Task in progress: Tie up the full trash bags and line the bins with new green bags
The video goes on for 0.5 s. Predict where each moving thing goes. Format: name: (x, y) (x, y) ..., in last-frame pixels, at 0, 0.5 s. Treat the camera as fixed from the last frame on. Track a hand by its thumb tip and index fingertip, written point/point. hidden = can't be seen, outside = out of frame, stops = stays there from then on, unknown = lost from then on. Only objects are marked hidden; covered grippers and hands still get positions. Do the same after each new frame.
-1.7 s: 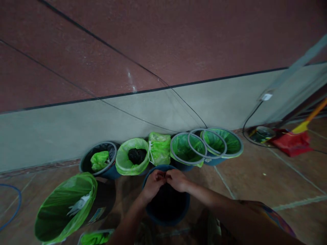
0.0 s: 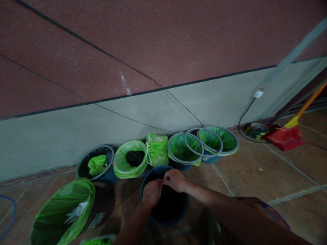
right hand: (165, 182)/(164, 184) (169, 189)/(166, 184)

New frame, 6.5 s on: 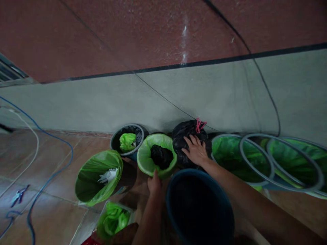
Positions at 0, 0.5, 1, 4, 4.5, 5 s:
black trash bag with red drawstring: (190, 141) (197, 146) (193, 144) stops
new green bin liner: hidden hidden (106, 225) (192, 224) outside (216, 229)
bunch of spare green bags: (113, 221) (113, 221) (110, 230) (112, 226) (119, 222) (119, 222)
left hand: (157, 169)/(158, 173) (131, 164)/(131, 166) (125, 234)/(119, 227) (123, 220)/(121, 220) unknown
right hand: (186, 149)/(186, 138) (192, 147)/(195, 140) (182, 204)/(183, 197) (255, 224)/(248, 207) outside outside

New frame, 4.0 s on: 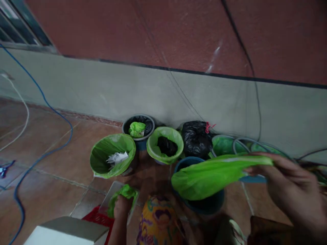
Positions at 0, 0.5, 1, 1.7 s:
new green bin liner: (212, 176) (239, 189) (219, 189) (205, 195)
bunch of spare green bags: (123, 197) (136, 193) stops
right hand: (256, 163)/(251, 160) (246, 204)/(234, 201) (231, 205)/(226, 205) (229, 175)/(224, 177)

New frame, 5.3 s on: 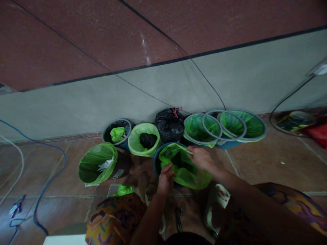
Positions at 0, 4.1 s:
left hand: (168, 178)/(175, 178) (152, 159)/(153, 156)
right hand: (190, 155)/(187, 154) (187, 152)/(186, 144)

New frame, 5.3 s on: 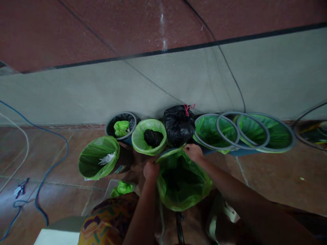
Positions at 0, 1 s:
left hand: (157, 165)/(157, 162) (163, 155)/(163, 148)

